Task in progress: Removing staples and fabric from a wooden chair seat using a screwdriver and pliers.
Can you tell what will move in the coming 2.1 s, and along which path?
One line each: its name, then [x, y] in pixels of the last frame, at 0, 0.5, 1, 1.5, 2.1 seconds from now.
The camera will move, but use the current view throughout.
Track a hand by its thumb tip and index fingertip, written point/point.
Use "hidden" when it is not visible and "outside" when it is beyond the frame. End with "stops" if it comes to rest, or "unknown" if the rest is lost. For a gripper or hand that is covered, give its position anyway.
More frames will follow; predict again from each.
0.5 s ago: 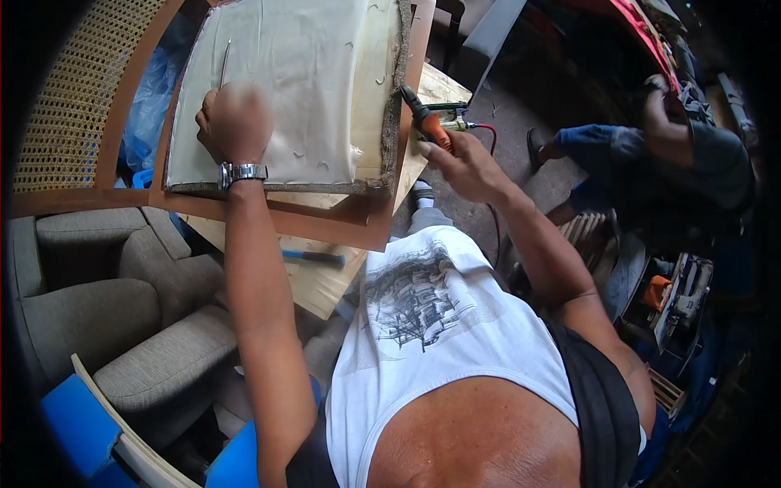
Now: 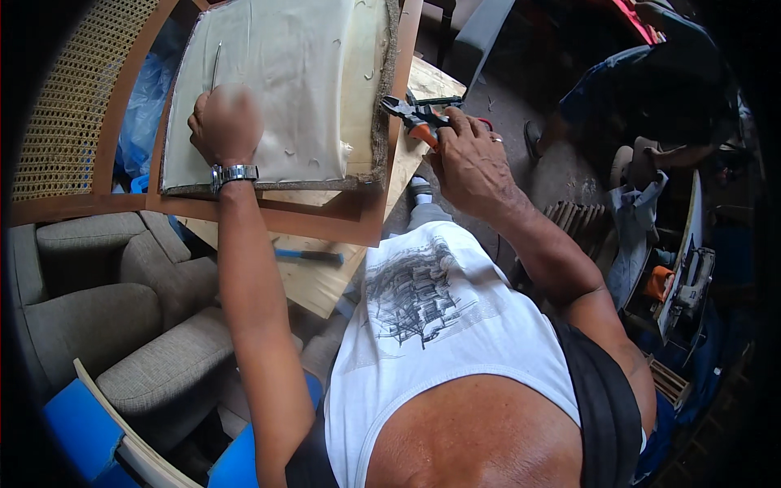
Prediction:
orange-handled cutting pliers: [417, 121] [423, 125] [416, 133] [417, 141] [413, 144]
right hand: [434, 156]/[447, 133] [415, 161]/[421, 161] [438, 169]/[448, 146] [414, 174]/[416, 178] [438, 184]/[446, 159]

